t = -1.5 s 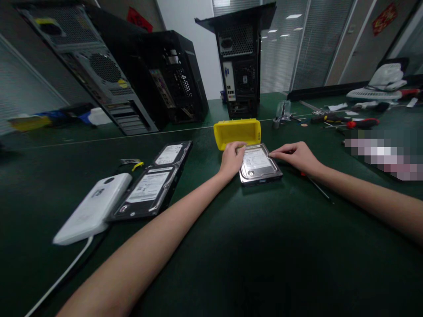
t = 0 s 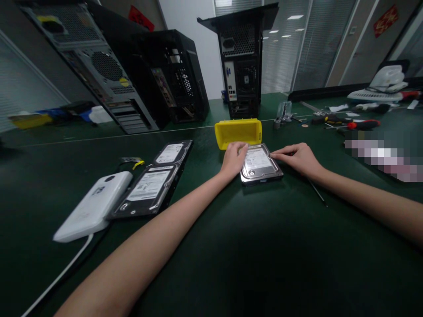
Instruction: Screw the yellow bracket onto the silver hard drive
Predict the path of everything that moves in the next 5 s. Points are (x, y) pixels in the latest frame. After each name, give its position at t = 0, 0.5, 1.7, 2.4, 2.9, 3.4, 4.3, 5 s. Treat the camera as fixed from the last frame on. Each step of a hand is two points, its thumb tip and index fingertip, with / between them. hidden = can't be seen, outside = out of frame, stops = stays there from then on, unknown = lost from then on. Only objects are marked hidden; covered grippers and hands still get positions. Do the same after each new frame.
right hand: (275, 156)/(272, 154) (277, 157)/(273, 154) (278, 161)/(275, 161) (278, 165)/(273, 161) (281, 164)/(273, 157) (280, 168)/(275, 166) (280, 161)/(275, 160) (273, 157)/(269, 155)

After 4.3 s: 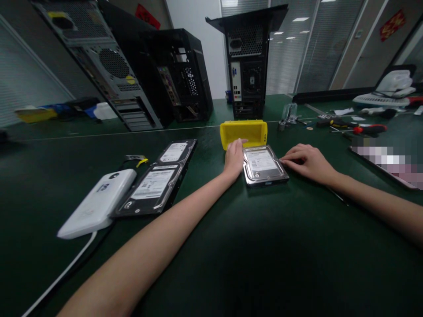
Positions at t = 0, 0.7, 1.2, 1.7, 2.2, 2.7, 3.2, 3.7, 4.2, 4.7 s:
orange and black screwdriver: (332, 191) (332, 191) (332, 191) (332, 191) (332, 191) (332, 191) (309, 180) (299, 181) stops

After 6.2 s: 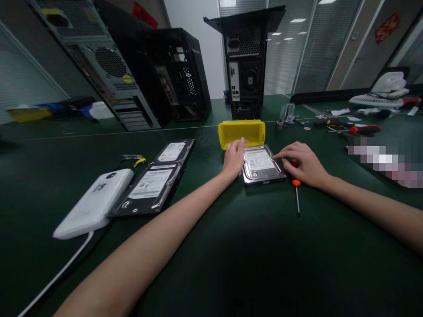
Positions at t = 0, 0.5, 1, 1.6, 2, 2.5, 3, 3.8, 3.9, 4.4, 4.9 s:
orange and black screwdriver: (296, 183) (296, 183) (296, 183) (296, 183) (296, 183) (296, 183) (296, 183) (287, 129) stops
right hand: (283, 162)/(275, 159) (284, 161)/(276, 158) (284, 162)/(276, 158) (285, 161)/(276, 158) (285, 162)/(276, 159) (285, 161)/(276, 159) (289, 151)/(289, 145) (292, 105)/(290, 92) (291, 108)/(289, 93) (290, 110)/(287, 94) (290, 110)/(285, 94)

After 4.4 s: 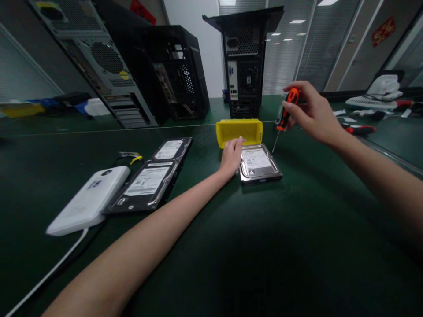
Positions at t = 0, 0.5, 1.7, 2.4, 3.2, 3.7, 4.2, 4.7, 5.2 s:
right hand: (286, 109)/(283, 94) (286, 109)/(281, 94) (282, 112)/(278, 99) (279, 114)/(276, 100) (265, 116)/(267, 106) (270, 105)/(276, 108) (268, 106)/(276, 107) (275, 101)/(278, 108) (265, 103)/(276, 108)

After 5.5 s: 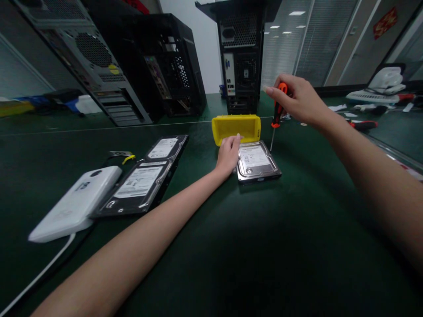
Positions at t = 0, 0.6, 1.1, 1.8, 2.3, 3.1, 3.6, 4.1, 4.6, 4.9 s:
right hand: (267, 91)/(275, 101) (268, 95)/(267, 96) (274, 88)/(271, 100) (268, 93)/(265, 94) (270, 91)/(267, 97) (269, 94)/(266, 97) (273, 91)/(267, 97) (268, 94)/(268, 98) (267, 98)/(268, 97) (264, 97)/(265, 99)

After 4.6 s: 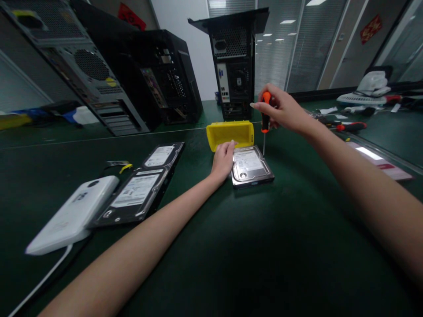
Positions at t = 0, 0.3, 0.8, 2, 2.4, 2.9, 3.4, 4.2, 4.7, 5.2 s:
right hand: (256, 107)/(258, 106) (252, 107)/(255, 108) (260, 97)/(257, 106) (254, 105)/(254, 104) (260, 100)/(256, 104) (260, 101)/(258, 105) (255, 105)/(257, 107) (261, 97)/(258, 106) (261, 96)/(258, 107) (258, 102)/(256, 105)

